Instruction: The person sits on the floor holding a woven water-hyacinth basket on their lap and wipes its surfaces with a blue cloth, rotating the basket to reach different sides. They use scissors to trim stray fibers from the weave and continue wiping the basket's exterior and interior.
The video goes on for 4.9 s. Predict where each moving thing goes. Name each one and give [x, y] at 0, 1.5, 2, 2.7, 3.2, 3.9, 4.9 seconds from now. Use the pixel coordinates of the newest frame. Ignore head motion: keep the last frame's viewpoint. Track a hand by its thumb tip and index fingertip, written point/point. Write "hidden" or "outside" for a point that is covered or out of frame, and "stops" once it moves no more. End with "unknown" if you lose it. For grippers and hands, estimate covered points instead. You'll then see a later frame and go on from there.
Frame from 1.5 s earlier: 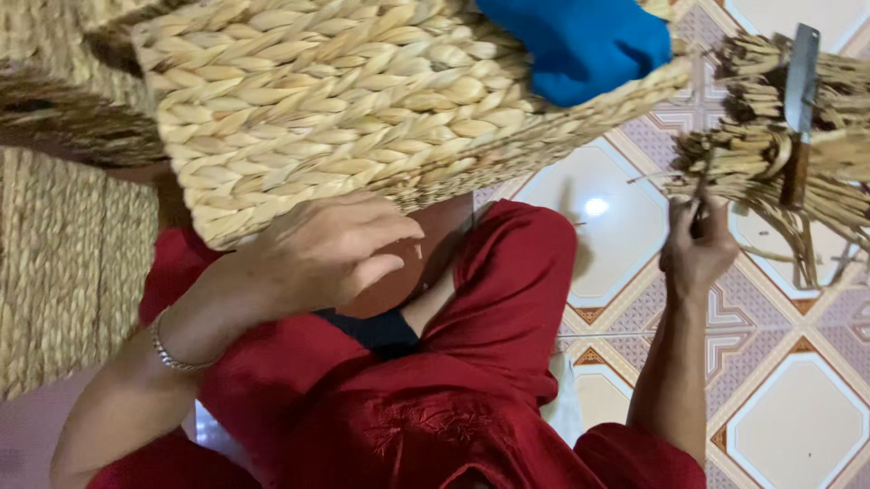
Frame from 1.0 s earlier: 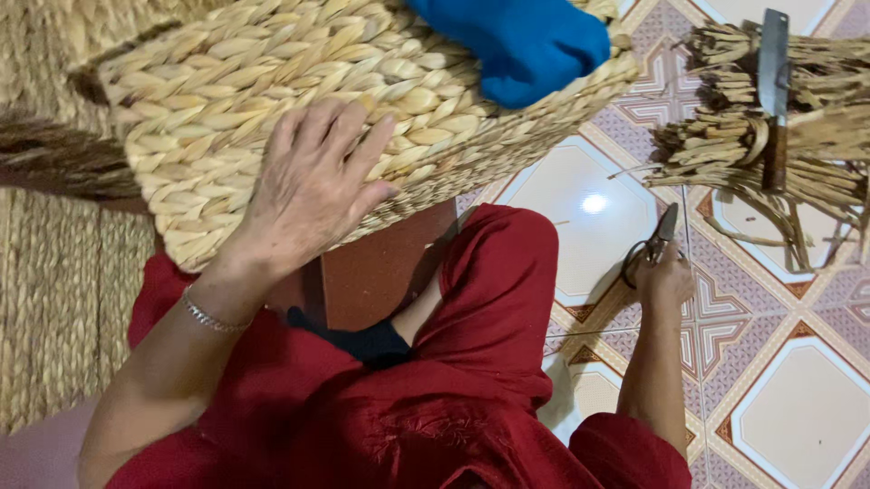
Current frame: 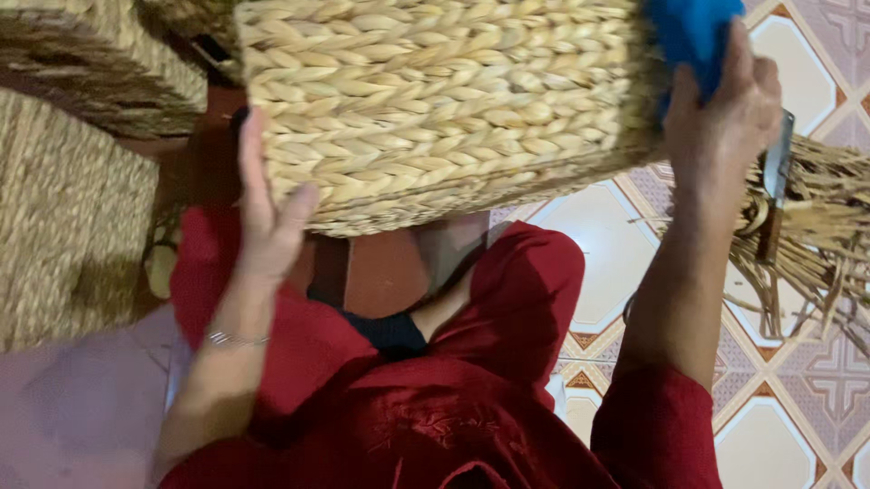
woven water-hyacinth basket: [449, 109] [450, 137] [442, 139] [432, 132] [442, 128] [477, 126] [464, 127]
blue cloth: [693, 41] [372, 150] [525, 132] [673, 125] [307, 214] [333, 165] [300, 151]
left hand: [319, 189]/[258, 113] [342, 216]/[264, 155] [345, 215]/[266, 155] [344, 216]/[266, 145] [325, 197]/[255, 133] [355, 207]/[277, 140] [325, 235]/[264, 167]
right hand: [688, 80]/[729, 18] [417, 198]/[397, 173] [518, 208]/[521, 169] [664, 156]/[706, 125] [373, 253]/[339, 239] [378, 235]/[351, 201] [358, 200]/[320, 169]

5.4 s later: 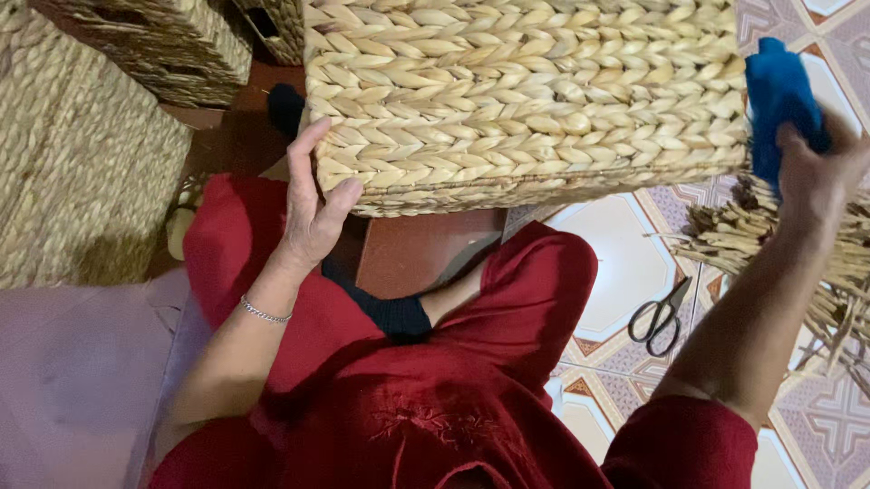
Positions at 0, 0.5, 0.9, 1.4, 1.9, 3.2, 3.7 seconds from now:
woven water-hyacinth basket: [523, 98] [507, 119] [453, 114] [532, 68] [538, 94] [555, 215] [533, 215]
blue cloth: [780, 106] [732, 128] [705, 110] outside [760, 117] [583, 199] [767, 138]
left hand: [352, 185]/[321, 121] [304, 157]/[283, 118] [233, 172]/[212, 121] [307, 126]/[316, 87] [375, 131]/[391, 102] [442, 91]/[432, 117] [415, 74]/[379, 130]
right hand: [781, 138]/[802, 106] [728, 136]/[731, 114] [700, 110]/[719, 72] [789, 73]/[828, 13] [744, 103]/[797, 38] [566, 275]/[587, 250] [770, 194]/[832, 148]

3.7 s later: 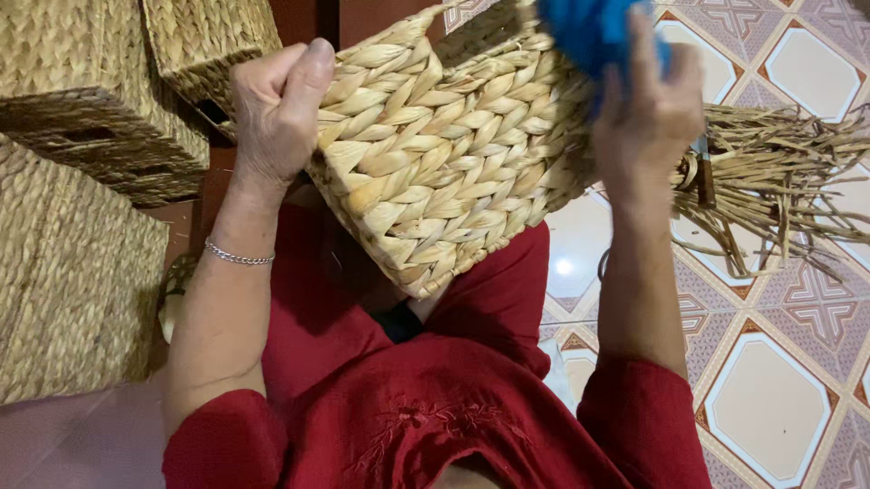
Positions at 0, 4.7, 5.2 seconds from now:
woven water-hyacinth basket: [449, 149] [377, 117] [339, 115]
blue cloth: [598, 34] [477, 165] [435, 164]
right hand: [624, 78]/[638, 20] [480, 159]/[467, 162] [440, 160]/[429, 157]

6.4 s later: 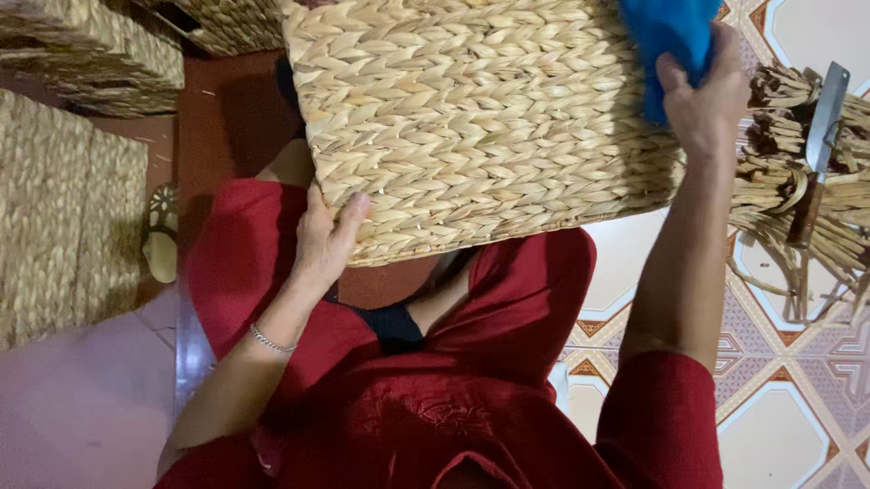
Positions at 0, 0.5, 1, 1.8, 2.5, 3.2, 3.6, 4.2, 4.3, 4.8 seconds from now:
woven water-hyacinth basket: [483, 122] [517, 119] [494, 133] [471, 142] [489, 149] [470, 148] [465, 156] stops
blue cloth: [669, 41] [322, 151] [701, 114] [665, 130] [349, 134] [366, 137] stops
black scissors: [664, 290] [664, 290] [664, 290] [664, 290] [664, 290] [653, 289] [647, 290] [667, 285] [628, 248] [574, 204]
left hand: [361, 196]/[336, 174] [333, 192]/[342, 174] [330, 188]/[326, 155] [318, 189]/[317, 156] [292, 193]/[257, 154] [514, 140]/[532, 135] [505, 141]/[519, 137] [502, 140]/[519, 135] [508, 136]/[522, 135] [516, 137]/[529, 134]
right hand: [674, 65]/[715, 24] [380, 187]/[348, 145] [680, 156]/[698, 113] [649, 169]/[667, 133] [342, 184]/[323, 125] [647, 311]/[666, 299] [637, 309]/[662, 301] [632, 292]/[681, 263] [591, 273]/[639, 228] [556, 232]/[575, 170]

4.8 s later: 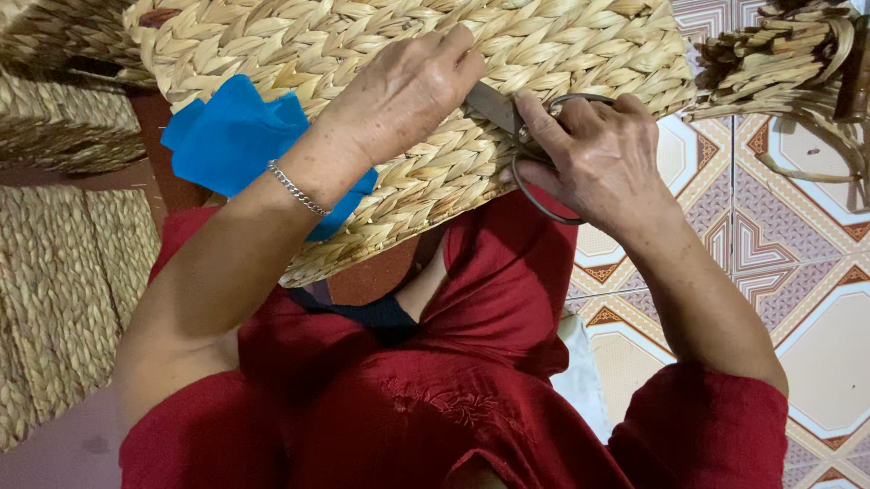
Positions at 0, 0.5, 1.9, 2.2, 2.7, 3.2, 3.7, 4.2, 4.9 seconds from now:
woven water-hyacinth basket: [408, 115] [421, 118] [443, 29] [438, 20] [441, 18] [435, 33] [431, 48] [430, 70] [404, 95]
blue cloth: [242, 144] [242, 144] [242, 144] [242, 144] [242, 144] [272, 100] outside outside [303, 217]
black scissors: [533, 139] [533, 137] [661, 202] [665, 203] [629, 236] stops
left hand: [448, 78]/[459, 70] [453, 67]/[470, 57] [157, 84]/[149, 70] [189, 70]/[185, 58] [204, 70]/[206, 59] [198, 88]/[207, 75] [262, 113]/[204, 69] [255, 141]/[230, 100] [234, 135]/[224, 100]
right hand: [525, 174]/[523, 98] [516, 172]/[526, 95] [643, 199]/[683, 175] [647, 197]/[684, 175] [452, 171]/[454, 117] [343, 131]/[283, 111] outside outside [370, 250]/[324, 225]

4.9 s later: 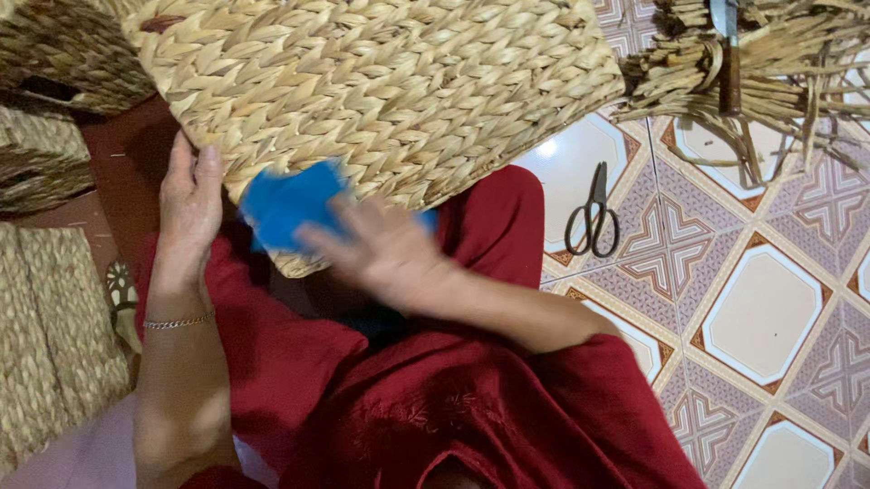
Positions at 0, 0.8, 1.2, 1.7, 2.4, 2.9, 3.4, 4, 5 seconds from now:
woven water-hyacinth basket: [374, 109] [369, 107] [369, 113] [390, 110] [416, 127] [411, 133] [389, 119] [350, 66] [387, 88]
blue cloth: [299, 208] [273, 232] [596, 46] [279, 239] [328, 177] [551, 78] [632, 77] [624, 47] outside
left hand: [211, 147]/[198, 116] [191, 144]/[197, 122] [206, 149]/[200, 121] [210, 145]/[203, 118] [207, 143]/[197, 112] [223, 145]/[189, 113] [174, 69]/[163, 59] [165, 75]/[50, 20] [325, 238]/[197, 186]
right hand: [358, 244]/[317, 217] [324, 255]/[284, 237] [599, 71]/[595, 37] [339, 266]/[293, 251] [378, 230]/[340, 198] [572, 118]/[555, 79] [645, 69]/[645, 49] [612, 68]/[639, 27] [621, 42]/outside

